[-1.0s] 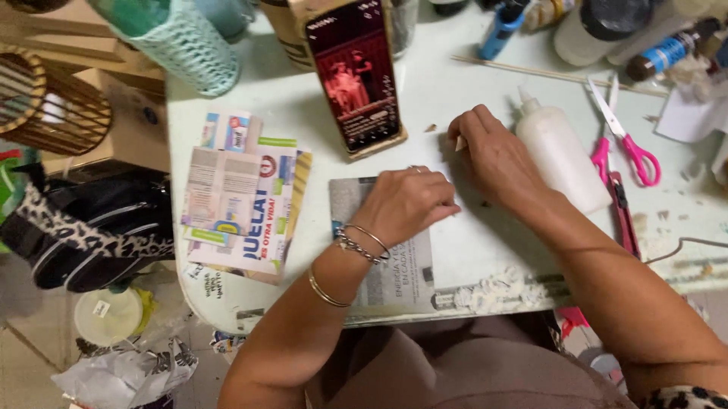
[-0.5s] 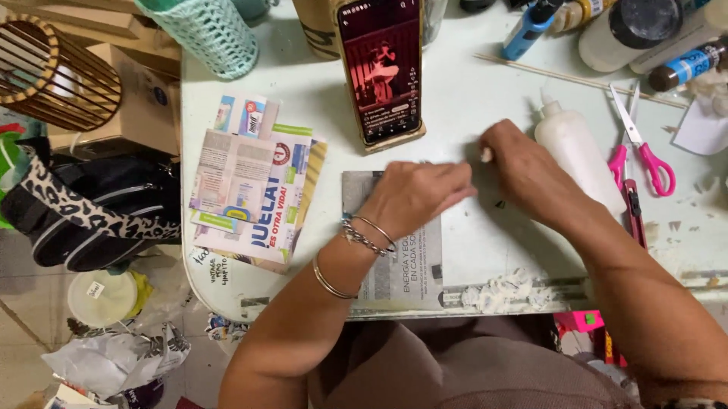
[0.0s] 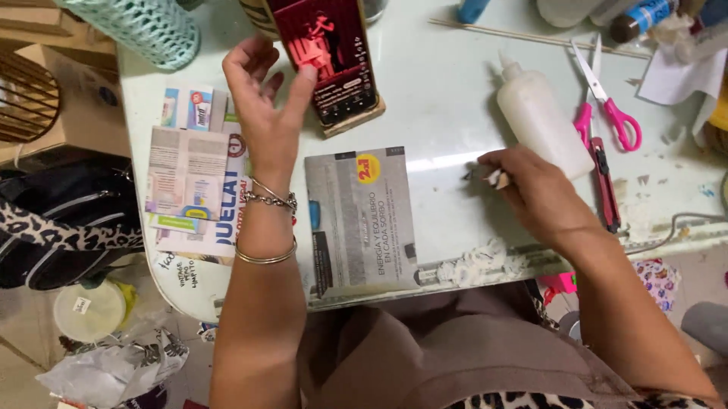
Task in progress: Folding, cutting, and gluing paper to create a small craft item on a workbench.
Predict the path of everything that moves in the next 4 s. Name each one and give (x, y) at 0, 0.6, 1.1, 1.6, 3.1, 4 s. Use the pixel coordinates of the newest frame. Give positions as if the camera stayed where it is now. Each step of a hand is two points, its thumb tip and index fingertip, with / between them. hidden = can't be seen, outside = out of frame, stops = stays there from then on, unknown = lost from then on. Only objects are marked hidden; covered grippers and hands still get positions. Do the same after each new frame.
crumpled paper scraps: (495, 178) (469, 188) (461, 181) (522, 103) hidden hidden
left hand: (304, 71)/(261, 42) (271, 66)/(252, 46) (275, 74)/(254, 56) (398, 124)/(393, 105) outside/(248, 395) (233, 346)/(233, 342)
right hand: (505, 186)/(483, 162) (487, 186)/(475, 180) (478, 184)/(465, 170) (523, 116)/(527, 108) (246, 402)/(247, 392) (228, 395)/(202, 372)

